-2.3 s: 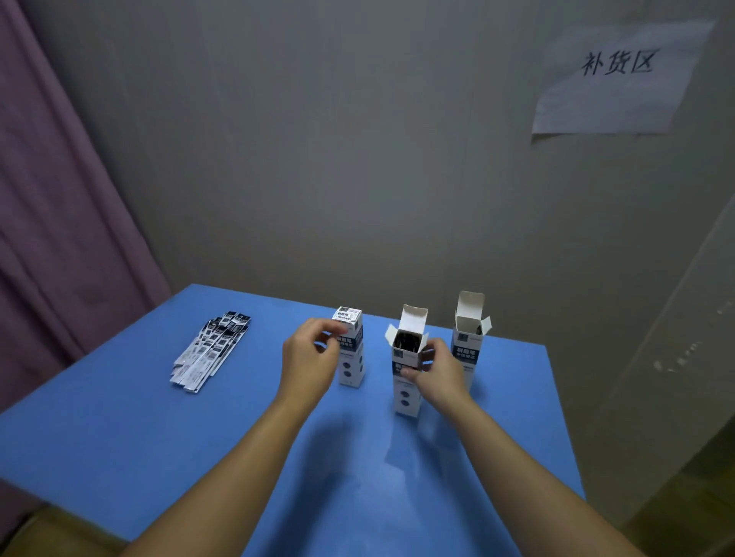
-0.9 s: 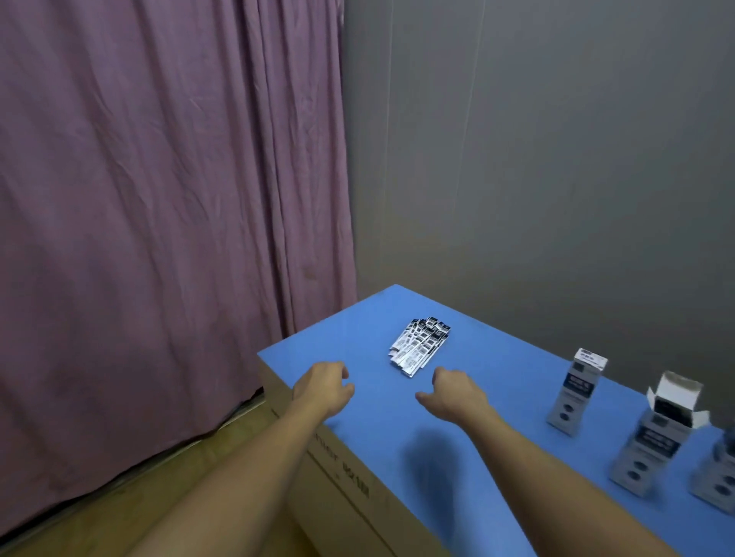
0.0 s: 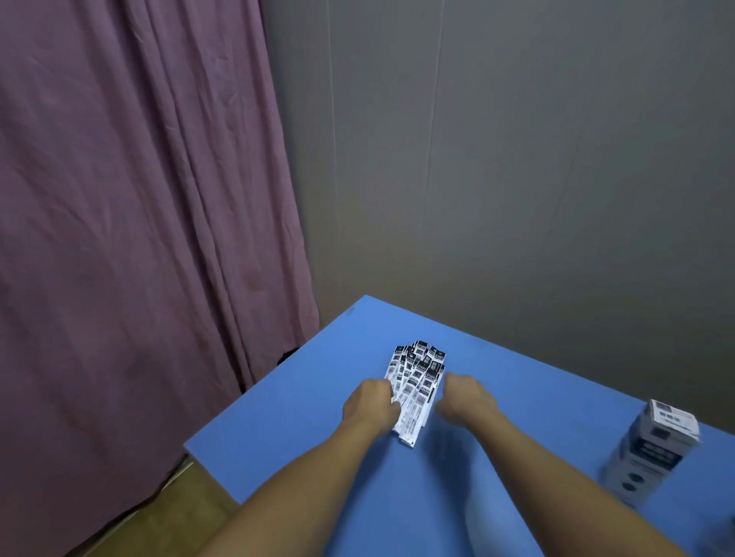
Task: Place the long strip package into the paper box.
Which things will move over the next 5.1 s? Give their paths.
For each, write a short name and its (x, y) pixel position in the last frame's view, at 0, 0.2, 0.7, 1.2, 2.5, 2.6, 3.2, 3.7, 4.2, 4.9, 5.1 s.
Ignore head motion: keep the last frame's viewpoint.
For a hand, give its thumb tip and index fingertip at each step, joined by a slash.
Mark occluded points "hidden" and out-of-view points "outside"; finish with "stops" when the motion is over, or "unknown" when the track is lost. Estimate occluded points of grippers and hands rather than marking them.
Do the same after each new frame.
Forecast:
long black-and-white strip package: hidden hidden (399, 389) (374, 366) (524, 505) (574, 544) outside outside outside outside outside
left hand: (391, 401)/(387, 396) (414, 393)/(397, 383) (396, 384)/(392, 381) (377, 369)/(369, 377) (517, 512)/(512, 516) (563, 550)/(557, 552) outside outside outside outside outside
right hand: (445, 402)/(445, 392) (450, 393)/(454, 384) (453, 386)/(456, 379) (428, 382)/(430, 375) outside outside outside outside outside outside outside

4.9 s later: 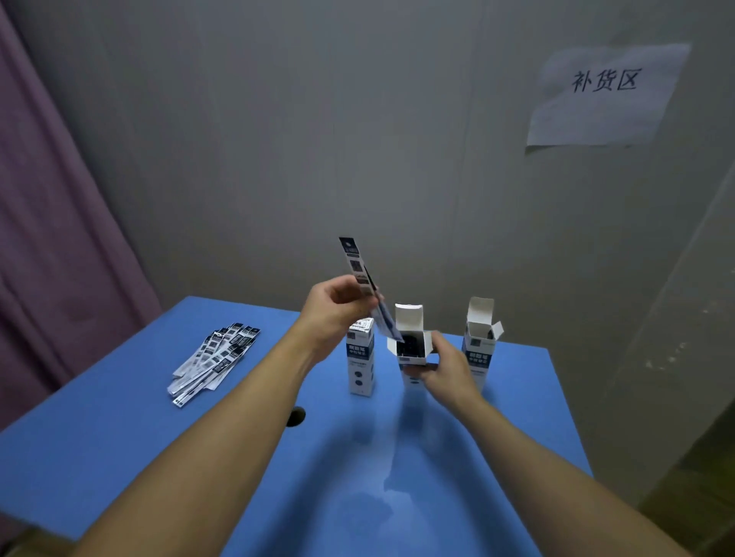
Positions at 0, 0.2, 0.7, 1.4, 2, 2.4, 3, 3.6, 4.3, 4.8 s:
open white paper box: (413, 357) (409, 353) (413, 352) (409, 355) (406, 358) (410, 373) (407, 391) stops
long black-and-white strip package: (370, 289) (391, 286) (389, 291) (395, 315) hidden hidden hidden hidden hidden hidden
left hand: (374, 306)/(376, 295) (399, 302)/(399, 291) (397, 303)/(397, 293) (398, 321)/(401, 310) (405, 330)/(412, 312) (392, 337)/(401, 331) (321, 397)/(329, 386) (187, 447)/(186, 429) (42, 477)/(47, 455) (117, 401)/(128, 393)
right hand: (406, 367)/(409, 346) (406, 362)/(409, 342) (412, 367)/(414, 345) (405, 368)/(407, 345) (401, 369)/(404, 344) (401, 377)/(413, 351) (425, 437)/(442, 425) (312, 426)/(315, 409) (172, 432)/(180, 415) (215, 379)/(225, 368)

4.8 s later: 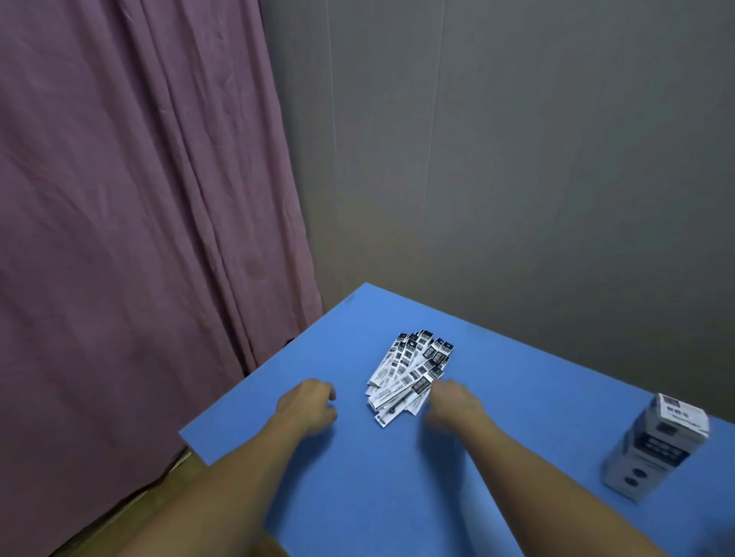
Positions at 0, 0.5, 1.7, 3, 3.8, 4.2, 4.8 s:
long black-and-white strip package: hidden hidden (387, 356) outside outside outside outside
left hand: (328, 404)/(333, 394) (401, 367)/(386, 361) (388, 353)/(383, 351) (544, 537)/(545, 545) outside outside outside
right hand: (430, 411)/(434, 395) (450, 401)/(458, 384) (454, 405)/(461, 390) outside outside outside outside

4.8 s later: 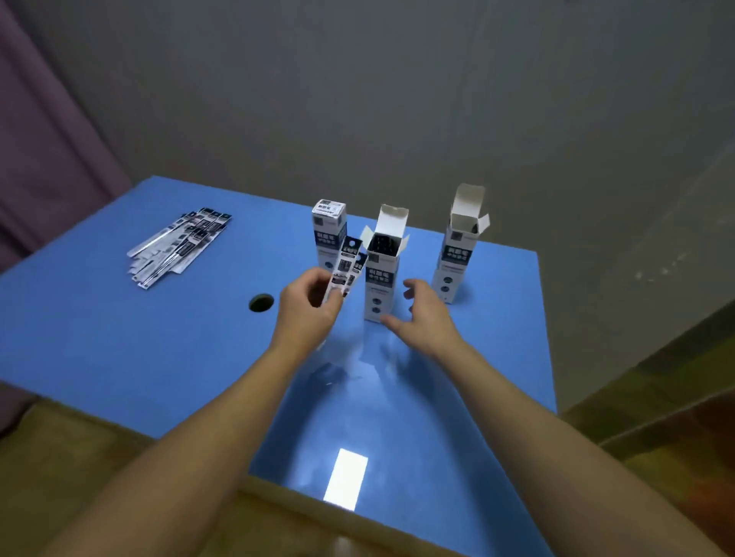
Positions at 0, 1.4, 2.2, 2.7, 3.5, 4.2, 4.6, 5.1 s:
open white paper box: (381, 276) (379, 253) stops
long black-and-white strip package: (341, 279) (370, 171) (358, 175) (364, 182) (336, 176) (370, 186) (377, 208) (376, 222)
left hand: (338, 290)/(338, 292) (374, 190)/(369, 162) (365, 191)/(362, 182) (368, 197)/(368, 188) (351, 191)/(344, 181) (373, 200)/(372, 190) (373, 218)/(380, 207) (378, 213)/(383, 198)
right hand: (380, 317)/(406, 282) (371, 261)/(380, 230) stops

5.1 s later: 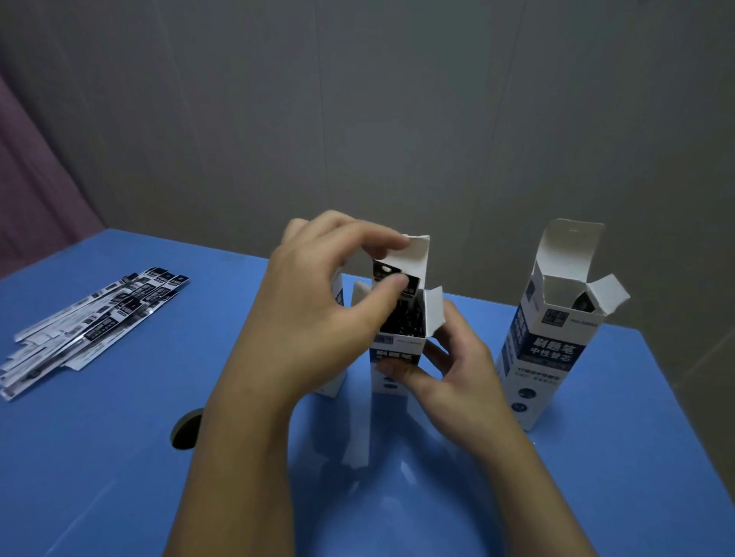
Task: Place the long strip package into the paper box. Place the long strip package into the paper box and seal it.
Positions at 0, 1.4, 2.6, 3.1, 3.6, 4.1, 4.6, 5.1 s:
open white paper box: (397, 346) (398, 345) (391, 368) stops
left hand: (399, 274)/(410, 244) (391, 274)/(406, 271) outside outside outside outside/(1, 309) (94, 330)/(92, 314) (70, 299)/(69, 281)
right hand: (380, 364)/(395, 309) (382, 362)/(399, 309) (185, 544)/(210, 499) outside outside/(34, 327) (92, 292)/(119, 278) (151, 295)/(176, 282) (141, 301)/(169, 290)

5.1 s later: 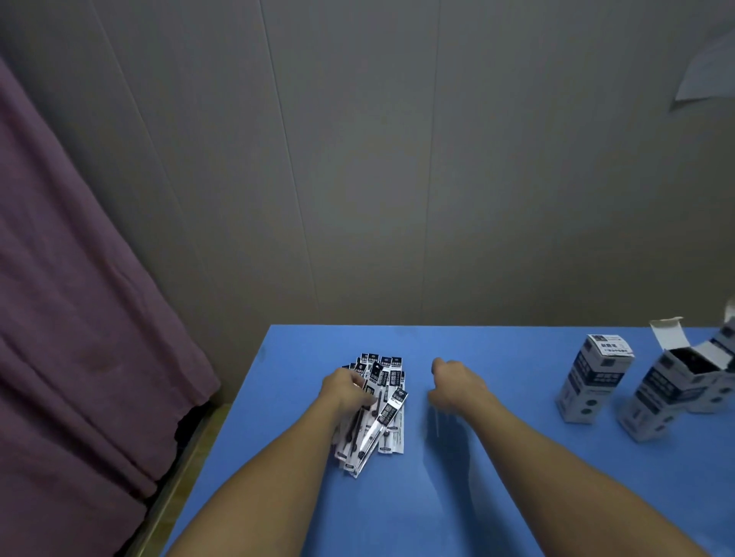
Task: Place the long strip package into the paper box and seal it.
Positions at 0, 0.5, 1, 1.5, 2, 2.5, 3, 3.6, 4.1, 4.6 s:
open white paper box: (667, 393) (667, 393) (667, 393) (667, 393) (667, 393) (667, 393) (667, 393) (696, 385) (718, 366) (722, 360)
long black-and-white strip package: (359, 411) (383, 406) (532, 471) (706, 551) outside outside (682, 465) outside outside outside
left hand: (373, 399)/(363, 385) (395, 410)/(395, 399) (551, 479)/(545, 463) outside/(726, 533) outside outside (688, 455)/(685, 442) outside outside outside
right hand: (441, 388)/(440, 374) (488, 434)/(493, 418) outside outside outside outside (719, 431)/(692, 376) (713, 411)/(716, 383) (734, 392)/outside outside

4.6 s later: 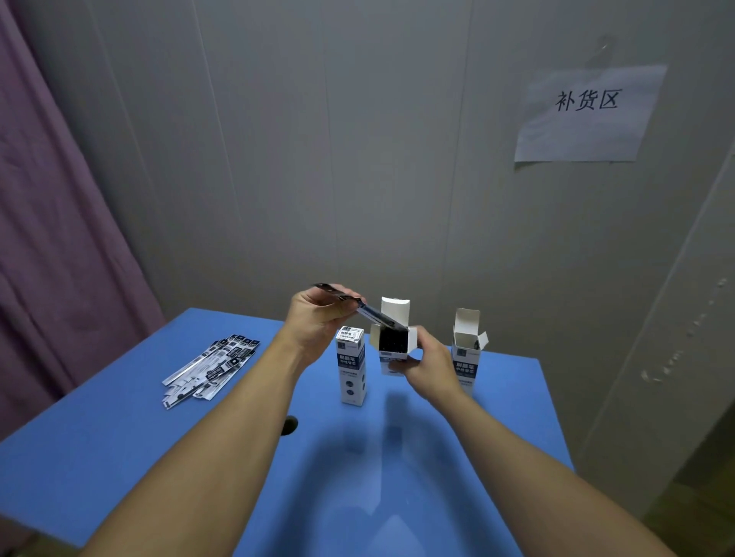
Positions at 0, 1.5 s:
open white paper box: (394, 347) (379, 356)
left hand: (364, 309)/(355, 298) (375, 324)/(380, 325)
right hand: (398, 366)/(397, 344) (375, 369)/(381, 345)

